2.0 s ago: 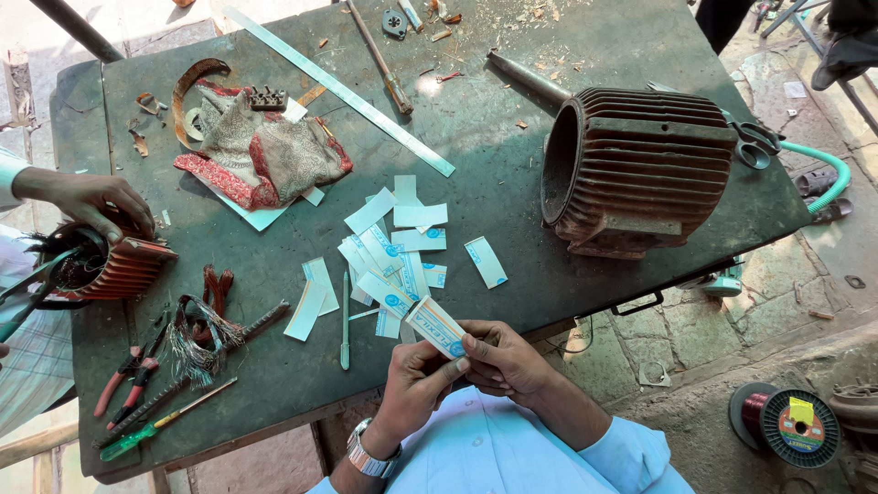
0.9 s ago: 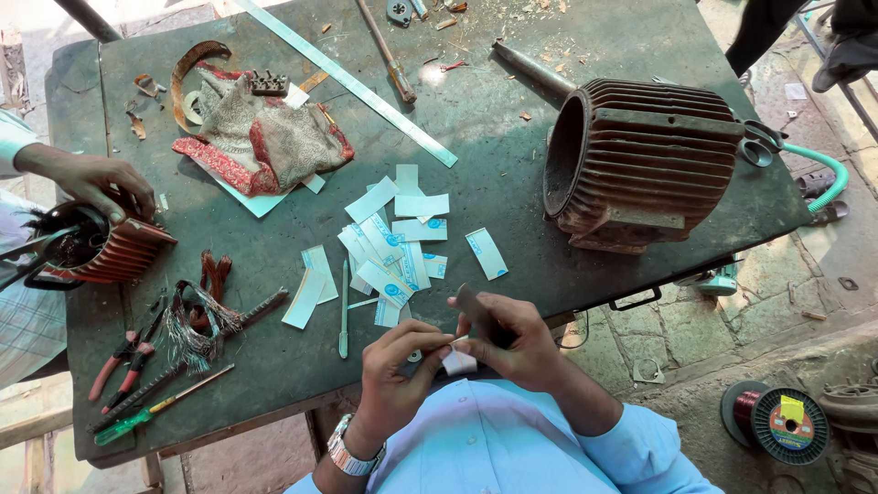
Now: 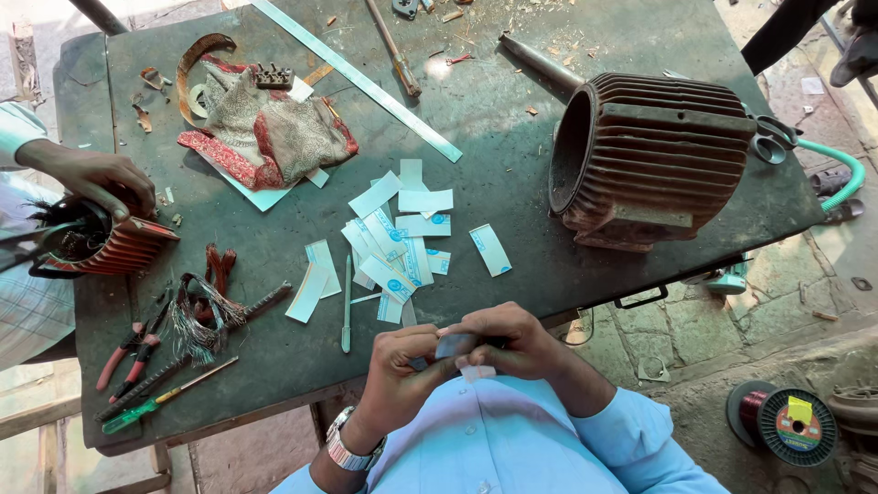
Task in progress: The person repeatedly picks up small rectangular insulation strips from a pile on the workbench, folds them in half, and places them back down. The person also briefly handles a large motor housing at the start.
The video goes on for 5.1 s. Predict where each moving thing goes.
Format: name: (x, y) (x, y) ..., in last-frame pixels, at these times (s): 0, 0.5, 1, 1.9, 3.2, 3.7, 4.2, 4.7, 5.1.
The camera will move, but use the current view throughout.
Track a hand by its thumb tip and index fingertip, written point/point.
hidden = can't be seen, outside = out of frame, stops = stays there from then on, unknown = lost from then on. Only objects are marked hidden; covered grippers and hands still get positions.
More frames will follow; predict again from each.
white insulation strip with blue print: (475, 365) (468, 375) (471, 359) (498, 267) (510, 230) stops
white insulation strip with blue print: (387, 279) (387, 279) (387, 279) (387, 279) (451, 299) (468, 321) (454, 326) (443, 328) (443, 332)
flat grey metal blade: (461, 343) (483, 320) (492, 295) (505, 285) (435, 300) (453, 308) (435, 311) stops
left hand: (456, 359)/(444, 357) (460, 348)/(455, 343) (451, 339)/(452, 333) (365, 297)/(360, 293) (449, 322)/(456, 314) (465, 319)/(468, 313) (457, 325)/(458, 315) (448, 322)/(450, 314) (449, 322)/(450, 313)
right hand: (481, 360)/(455, 330) (470, 347)/(477, 337) (481, 333)/(485, 332) (507, 286)/(507, 272) (469, 312)/(464, 296) (481, 321)/(483, 315) (476, 330)/(472, 316) (465, 327)/(458, 317) (465, 328)/(458, 318)

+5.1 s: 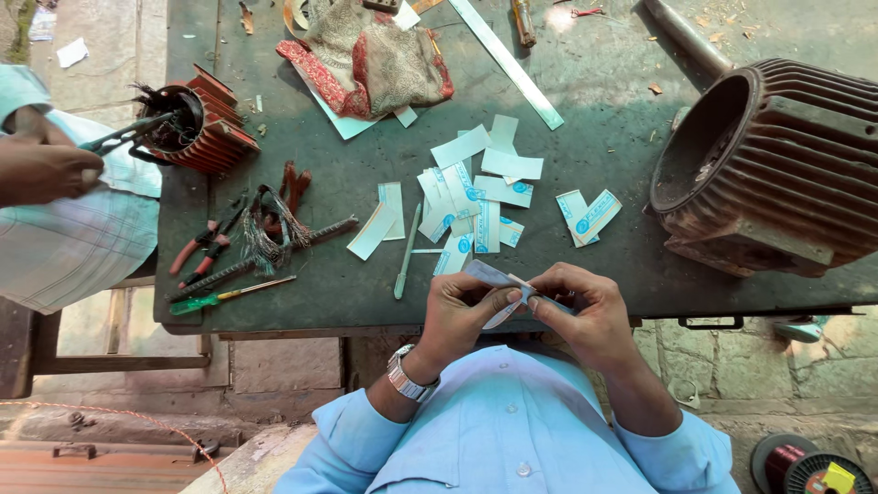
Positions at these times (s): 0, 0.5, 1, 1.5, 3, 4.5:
white insulation strip with blue print: (509, 303) (508, 305) (499, 306) (483, 299) (483, 300) hidden
flat grey metal blade: (497, 277) (496, 279) (487, 277) (469, 268) (465, 272) (455, 259)
left hand: (516, 295)/(519, 285) (515, 297)/(518, 288) (508, 292)/(511, 285) (491, 285)/(496, 272) (491, 287)/(494, 274) (485, 262)/(489, 261)
right hand: (531, 304)/(525, 292) (529, 306)/(523, 295) (524, 301)/(519, 289) (511, 294)/(504, 271) (508, 297)/(493, 266) (496, 302)/(489, 248)

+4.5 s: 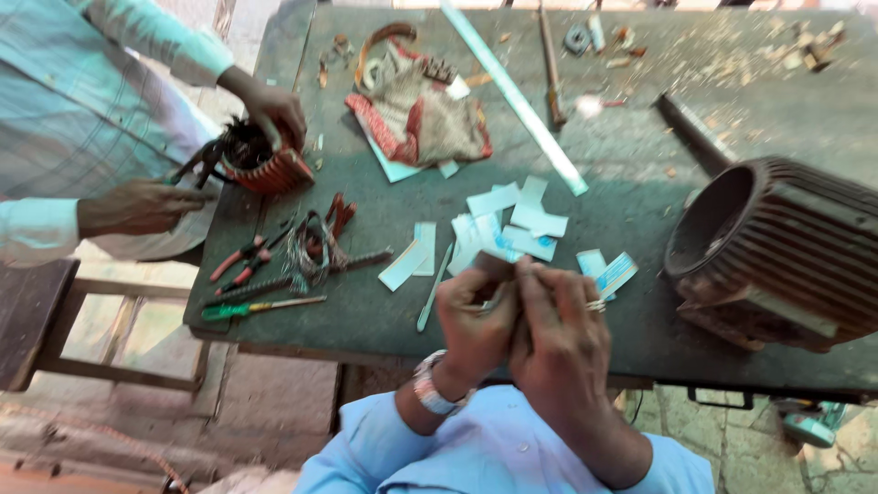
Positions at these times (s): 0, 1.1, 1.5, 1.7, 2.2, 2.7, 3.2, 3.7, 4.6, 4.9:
white insulation strip with blue print: hidden (540, 293) (539, 335) (530, 347) (515, 357) (515, 375) (534, 371) (537, 371) (548, 352) (544, 356)
flat grey metal blade: (495, 266) (565, 301) (587, 312) (569, 317) (558, 326) (532, 356) (534, 360) (549, 366) (589, 301) (605, 308)
left hand: (518, 277)/(521, 277) (541, 310)/(534, 301) (542, 323)/(541, 315) (537, 331)/(538, 323) (525, 334)/(527, 333) (525, 331)/(531, 333) (526, 325)/(532, 328) (533, 329)/(536, 332) (546, 346)/(544, 341) (541, 344)/(543, 335)
right hand: (525, 311)/(528, 259) (549, 315)/(556, 305) (549, 325)/(552, 311) (546, 332)/(549, 318) (539, 340)/(544, 326) (550, 347)/(538, 326) (555, 348)/(541, 325) (549, 354)/(548, 325) (553, 348)/(551, 344) (555, 347)/(554, 341)

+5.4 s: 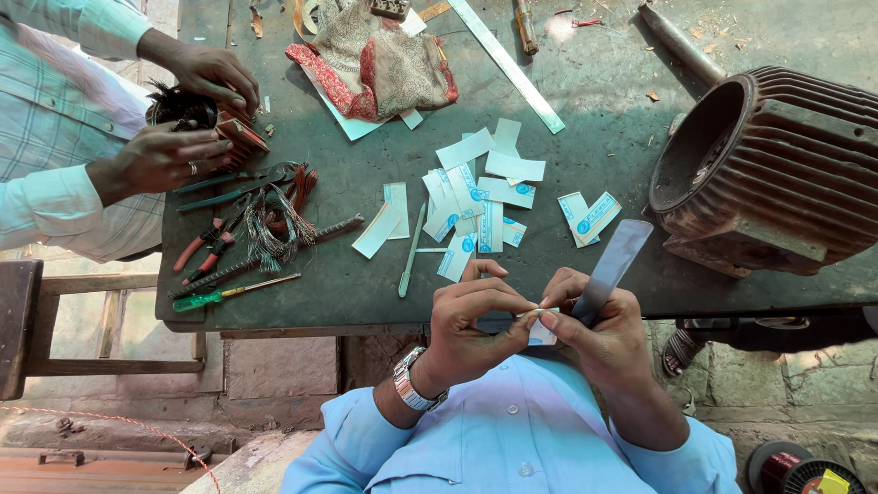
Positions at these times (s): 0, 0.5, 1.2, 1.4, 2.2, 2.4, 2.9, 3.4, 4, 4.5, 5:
white insulation strip with blue print: (542, 328) (540, 309) (533, 323) (533, 312) (518, 325) (520, 301) (501, 294) (460, 294) (373, 286) (334, 289) (346, 296)
flat grey metal blade: (612, 268) (612, 307) (609, 254) (614, 252) (604, 241) (615, 246) (576, 243) (515, 226) (413, 231) (374, 233) (386, 221)
left hand: (533, 320)/(532, 312) (534, 305)/(533, 294) (533, 300)/(530, 297) (530, 303)/(532, 289) (511, 298)/(512, 297) (507, 295)/(512, 289) (491, 290)/(489, 281) (454, 290)/(456, 281) (364, 278)/(357, 274) (318, 282)/(319, 282) (326, 281)/(335, 278)
right hand: (546, 319)/(545, 311) (550, 302)/(555, 296) (549, 301)/(546, 299) (553, 294)/(548, 292) (544, 302)/(540, 299) (535, 293)/(538, 287) (512, 287)/(515, 277) (483, 282)/(477, 276) (385, 279)/(388, 269) (356, 275)/(354, 272) (359, 269)/(362, 266)

